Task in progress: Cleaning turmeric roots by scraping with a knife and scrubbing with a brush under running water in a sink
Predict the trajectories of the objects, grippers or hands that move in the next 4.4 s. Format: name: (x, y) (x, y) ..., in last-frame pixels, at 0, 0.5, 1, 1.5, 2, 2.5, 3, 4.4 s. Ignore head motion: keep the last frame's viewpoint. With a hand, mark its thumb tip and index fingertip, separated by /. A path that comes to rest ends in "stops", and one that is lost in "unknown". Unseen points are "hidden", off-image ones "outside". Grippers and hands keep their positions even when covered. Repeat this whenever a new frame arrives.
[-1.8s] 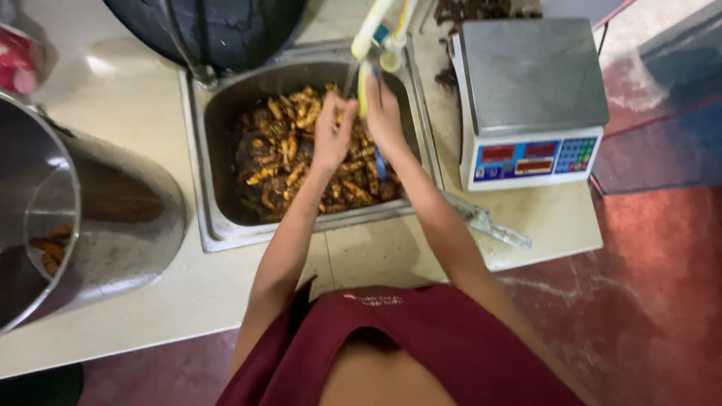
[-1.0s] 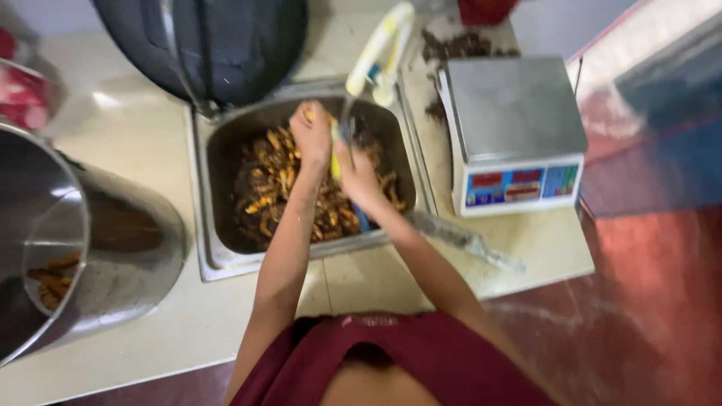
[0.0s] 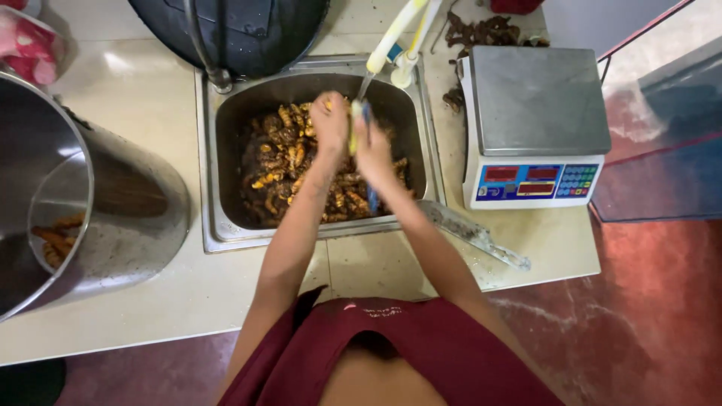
blue scrub brush with yellow bristles: (365, 149) (374, 178) (396, 156) (390, 121) (370, 124) (366, 137) (373, 139) (358, 163)
short turmeric root: (331, 106) (358, 102) (360, 114) (362, 114) (346, 118) (341, 106) (353, 109) (364, 91)
left hand: (337, 93)/(343, 103) (357, 85)/(354, 100) (366, 101)/(367, 100) (375, 112)/(373, 115) (358, 109)/(360, 112) (356, 105)/(354, 106) (361, 102)/(359, 111) (368, 92)/(364, 99)
right hand: (361, 117)/(353, 114) (377, 152)/(363, 159) (401, 135)/(395, 126) (383, 101)/(382, 85) (363, 105)/(365, 87) (364, 120)/(358, 118) (373, 114)/(362, 114) (352, 171)/(374, 148)

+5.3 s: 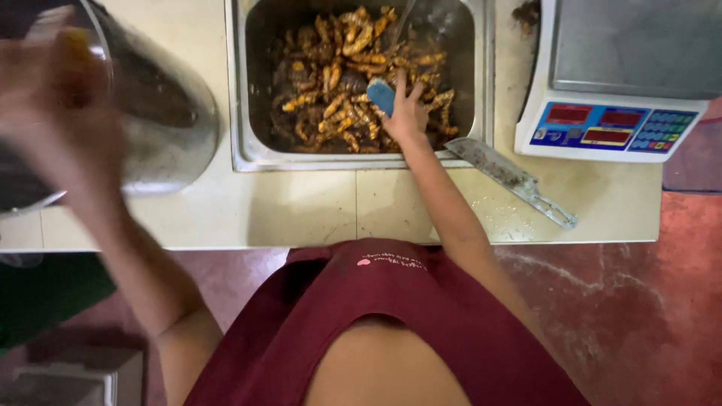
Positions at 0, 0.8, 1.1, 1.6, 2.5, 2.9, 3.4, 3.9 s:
blue scrub brush with yellow bristles: (384, 98) (386, 96) (402, 80) (414, 81) (401, 61) (402, 53) (382, 81) (413, 35)
left hand: (93, 68)/(89, 25) (298, 50)/(300, 56) (379, 60)/(379, 53) (392, 47)/(392, 50) (386, 29)/(405, 18) (374, 16)/(407, 6) (381, 14)/(402, 6) (386, 17)/(401, 8)
right hand: (382, 115)/(401, 71) (382, 109)/(407, 70) (392, 98)/(417, 71) (405, 74)/(413, 61) (396, 76)/(395, 66) (393, 57)/(399, 35) (373, 78)/(387, 43) (378, 83)/(392, 44)

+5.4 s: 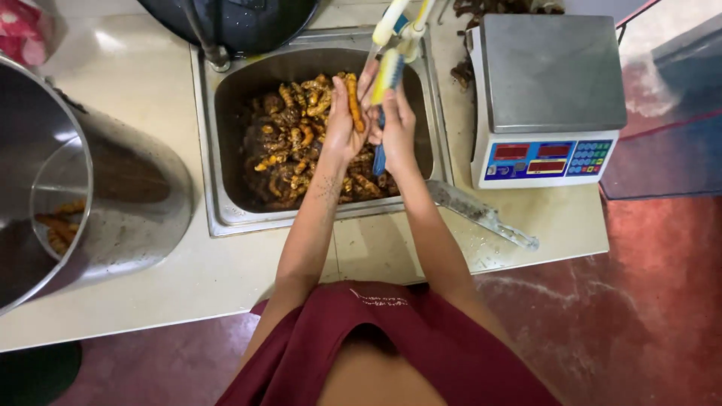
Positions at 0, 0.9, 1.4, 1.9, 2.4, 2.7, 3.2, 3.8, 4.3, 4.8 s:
blue scrub brush with yellow bristles: (385, 107) (374, 111) (370, 121) (363, 105) (354, 137) (386, 102) (360, 141) (374, 125) (384, 121) (374, 109)
long orange turmeric root: (354, 103) (369, 147) (351, 144) (346, 119) (341, 93) (356, 107) (349, 92) hidden hidden hidden
left hand: (337, 81)/(355, 74) (361, 93)/(373, 89) (330, 85)/(347, 94) (355, 80)/(364, 74) (340, 82)/(359, 77) (360, 96)/(369, 87) (342, 70)/(359, 73) (346, 84)/(358, 78) (367, 76)/(376, 80) (360, 74)/(369, 85)
right hand: (381, 97)/(384, 78) (367, 103)/(384, 70) (353, 116)/(380, 88) (355, 109)/(363, 77) (355, 138)/(363, 106) (382, 97)/(384, 67) (362, 148)/(363, 123) (375, 113)/(363, 112) (372, 133)/(375, 102) (374, 124)/(370, 112)

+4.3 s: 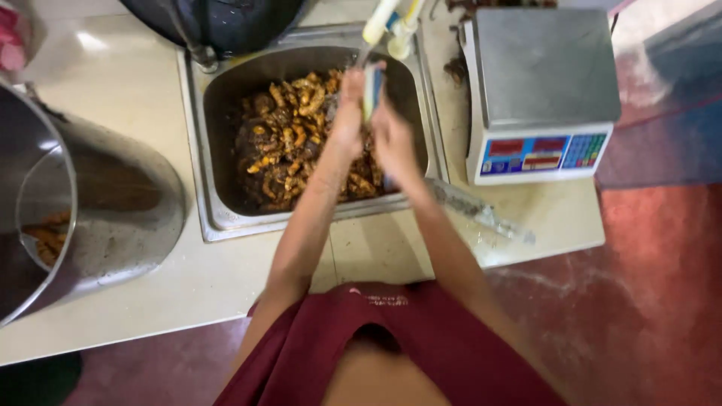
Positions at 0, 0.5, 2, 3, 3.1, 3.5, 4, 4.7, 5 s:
blue scrub brush with yellow bristles: (377, 115) (366, 102) (361, 133) (361, 139) (368, 128) (370, 156) (369, 94) (372, 104) (366, 95)
long orange turmeric root: hidden hidden hidden (350, 87) (351, 93) (340, 99) (343, 98) (336, 102) (352, 96)
left hand: (358, 68)/(368, 72) (351, 66)/(360, 77) (347, 76)/(355, 83) (354, 68)/(357, 77) (349, 75)/(358, 84) (332, 69)/(332, 75) (320, 97)/(331, 96) (318, 87)/(337, 98) (334, 88)/(340, 96)
right hand: (365, 128)/(367, 95) (367, 118)/(363, 105) (360, 140)/(369, 111) (361, 141)/(374, 110) (365, 136)/(376, 106) (365, 158)/(378, 128) (351, 94)/(376, 65) (373, 107)/(373, 90) (358, 104)/(357, 96)

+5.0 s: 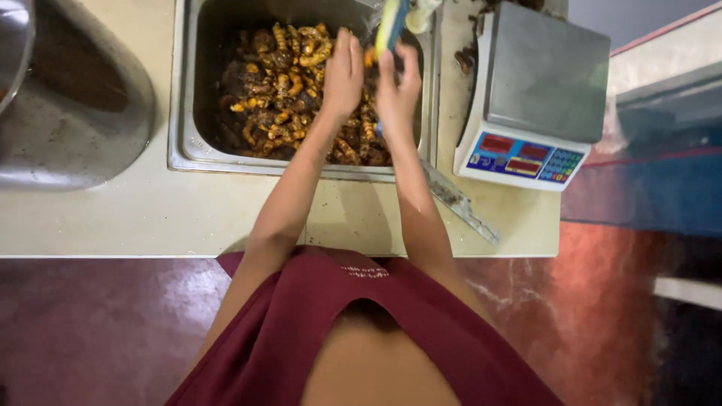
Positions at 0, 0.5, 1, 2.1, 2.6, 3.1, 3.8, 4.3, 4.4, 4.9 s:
blue scrub brush with yellow bristles: (388, 54) (387, 78) (413, 63) (381, 82) (372, 88) (372, 76) (402, 68) (373, 84) (366, 122) (401, 61)
long orange turmeric root: (369, 56) hidden hidden hidden hidden hidden (375, 71) (364, 51) (362, 47) (369, 68)
left hand: (354, 42)/(357, 54) (371, 42)/(377, 49) (382, 68)/(386, 80) (363, 41)/(371, 49) (361, 47)/(367, 46) (360, 40)/(364, 47) (373, 59)/(375, 68) (354, 33)/(353, 48) (352, 33)/(354, 41) (376, 83)/(376, 41)
right hand: (380, 60)/(378, 54) (378, 79)/(386, 70) (400, 66)/(404, 61) (378, 76)/(382, 72) (376, 73)/(376, 76) (375, 73)/(374, 75) (401, 59)/(402, 61) (366, 84)/(366, 78) (363, 118)/(362, 111) (388, 68)/(388, 63)

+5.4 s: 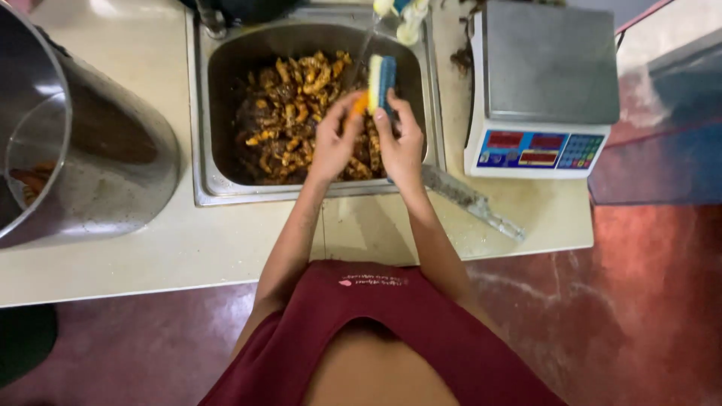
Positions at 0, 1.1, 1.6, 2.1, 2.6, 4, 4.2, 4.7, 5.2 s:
blue scrub brush with yellow bristles: (384, 104) (332, 163) (389, 182) (378, 91) (359, 111) (363, 106) (354, 110) (386, 100) (371, 88)
long orange turmeric root: (359, 106) (315, 94) (358, 72) (368, 61) (361, 51) (349, 83) (345, 75) (351, 56) (348, 60)
left hand: (355, 112)/(359, 92) (310, 80)/(327, 69) (350, 58)/(363, 48) (365, 54)/(376, 42) (361, 49)/(375, 40) (342, 63)/(349, 69) (335, 49)/(349, 58) (339, 21)/(340, 25) (329, 31)/(328, 50)
right hand: (376, 113)/(380, 98) (338, 173)/(336, 148) (389, 182)/(392, 164) (373, 101)/(371, 86) (360, 107)/(360, 106) (359, 113)/(356, 105) (352, 120)/(356, 99) (377, 115)/(397, 88) (363, 111)/(380, 82)

